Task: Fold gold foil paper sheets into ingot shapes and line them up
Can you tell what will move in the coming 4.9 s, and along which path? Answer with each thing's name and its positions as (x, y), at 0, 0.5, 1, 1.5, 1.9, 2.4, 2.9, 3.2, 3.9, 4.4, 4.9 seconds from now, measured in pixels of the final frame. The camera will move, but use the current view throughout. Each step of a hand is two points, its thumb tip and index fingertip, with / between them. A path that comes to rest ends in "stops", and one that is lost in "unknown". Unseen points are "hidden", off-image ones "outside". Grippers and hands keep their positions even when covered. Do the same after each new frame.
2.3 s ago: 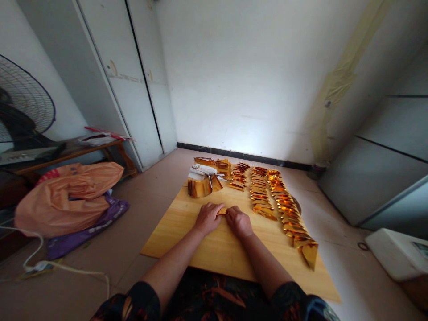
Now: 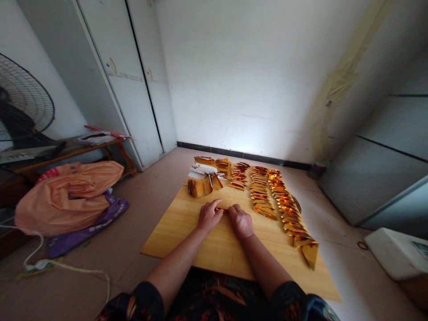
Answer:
folded gold foil ingot: (224, 210) (226, 207) (228, 206) (230, 204) (233, 196) (236, 192) stops
left hand: (220, 210)/(222, 200) (220, 207)/(221, 204) (222, 207)/(223, 206) (222, 204)/(223, 207) (226, 196)/(227, 199) (230, 191)/(231, 194) (229, 190)/(231, 193) (230, 193)/(231, 196) (238, 199)/(236, 194) (238, 198)/(238, 194) (232, 200)/(231, 202)
right hand: (230, 213)/(229, 214) (233, 211)/(231, 211) (236, 209)/(233, 208) (241, 209)/(239, 211) (236, 216)/(233, 217) (235, 220)/(232, 222) stops

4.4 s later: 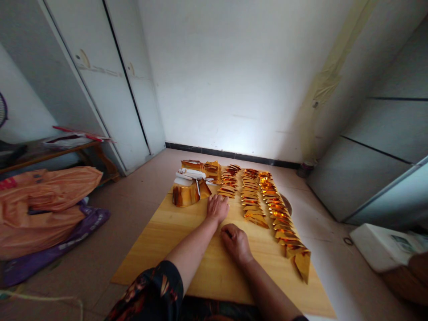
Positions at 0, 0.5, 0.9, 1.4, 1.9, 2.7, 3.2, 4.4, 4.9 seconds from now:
white-backed gold foil sheet: hidden hidden (189, 189) (192, 189) (190, 192) (208, 208) (218, 233) (215, 232) (211, 227)
left hand: (228, 204)/(228, 199) (222, 207)/(222, 209) (201, 194)/(197, 195) (200, 194)/(198, 199) (200, 191)/(201, 199) (215, 216)/(216, 215) (224, 258)/(217, 271) (210, 234)/(219, 232) (198, 233)/(210, 224)
right hand: (225, 233)/(220, 233) (225, 233)/(220, 234) (225, 232)/(221, 234) (224, 232)/(221, 234) (224, 232)/(221, 234) (222, 222)/(217, 221) (217, 226)/(223, 210) (226, 246)/(220, 244) (224, 222)/(222, 224)

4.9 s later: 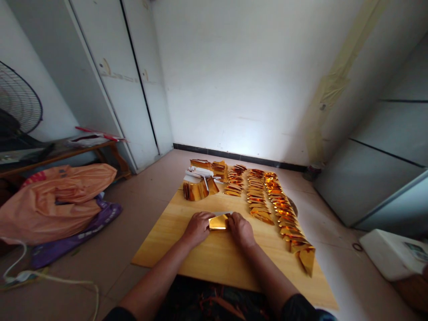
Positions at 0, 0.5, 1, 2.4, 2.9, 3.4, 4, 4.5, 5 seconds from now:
left hand: (205, 227)/(217, 219) (208, 226)/(213, 224) (206, 227)/(217, 215) (212, 220)/(216, 221) (218, 221)/(219, 217) (217, 223)/(219, 215) (214, 223)/(217, 213) stops
right hand: (230, 218)/(229, 220) (227, 218)/(230, 218) (227, 219)/(230, 218) (229, 221)/(230, 214) (230, 219)/(231, 218) (229, 219)/(225, 217) (220, 224)/(226, 222) (233, 228)/(233, 226) (224, 223)/(220, 223)

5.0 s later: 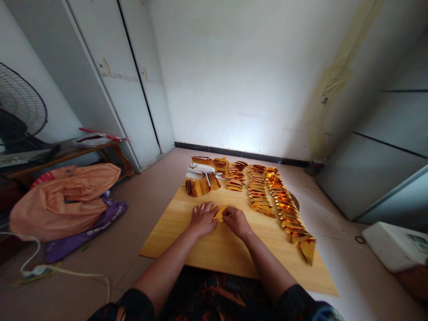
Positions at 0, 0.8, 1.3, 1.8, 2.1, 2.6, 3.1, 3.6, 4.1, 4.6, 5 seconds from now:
white-backed gold foil sheet: (221, 214) (221, 215) (226, 215) (226, 215) (228, 215) stops
left hand: (216, 219)/(219, 207) (212, 219)/(218, 207) (220, 225)/(225, 222) (224, 225)/(226, 216) (226, 224)/(228, 218) (226, 218)/(228, 221) (224, 211)/(228, 204) (224, 211)/(225, 202) (224, 211)/(223, 205) (224, 210)/(223, 212) (222, 213)/(223, 213)
right hand: (226, 218)/(223, 218) (227, 221)/(226, 220) (236, 223)/(233, 219) (231, 222)/(229, 223) (232, 222)/(232, 225) (239, 218)/(237, 223) (241, 209)/(239, 211) (241, 209)/(239, 211) (241, 210)/(240, 210) (238, 211)/(236, 211) (230, 213)/(236, 211)

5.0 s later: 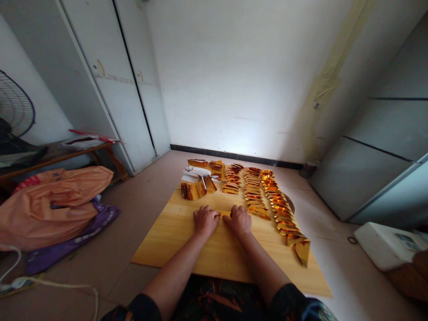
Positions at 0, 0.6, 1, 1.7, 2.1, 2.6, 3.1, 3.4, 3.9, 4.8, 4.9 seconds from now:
left hand: (218, 216)/(219, 216) (218, 216)/(219, 215) (215, 215)/(219, 215) (217, 218)/(218, 207) (215, 217)/(217, 217) (218, 222)/(219, 224) (218, 217)/(218, 221) (218, 217)/(217, 221) (218, 216)/(217, 219) (220, 218)/(222, 221) (218, 219)/(222, 222)
right hand: (226, 216)/(232, 214) (230, 217)/(233, 215) (237, 218)/(233, 215) (234, 214)/(234, 213) (239, 217)/(234, 216) (237, 223)/(234, 223) (235, 216)/(236, 220) (236, 216)/(236, 219) (237, 217)/(238, 219) (233, 217)/(230, 217) (234, 217)/(231, 218)

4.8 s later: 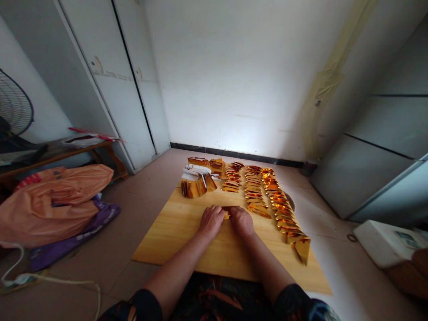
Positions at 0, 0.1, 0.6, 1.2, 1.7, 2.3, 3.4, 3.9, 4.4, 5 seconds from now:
left hand: (220, 216)/(223, 219) (218, 217)/(222, 220) (222, 217)/(220, 218) (216, 217)/(218, 217) (217, 218)/(219, 217) (218, 219)/(220, 221) (217, 219)/(217, 213) (214, 221)/(222, 219) (219, 222)/(222, 223) (222, 221)/(225, 225)
right hand: (234, 215)/(231, 215) (235, 215)/(232, 216) (228, 217)/(233, 217) (239, 218)/(233, 217) (239, 216)/(235, 214) (239, 220)/(235, 223) (237, 220)/(237, 217) (240, 223)/(233, 221) (238, 223)/(234, 224) (235, 215)/(232, 202)

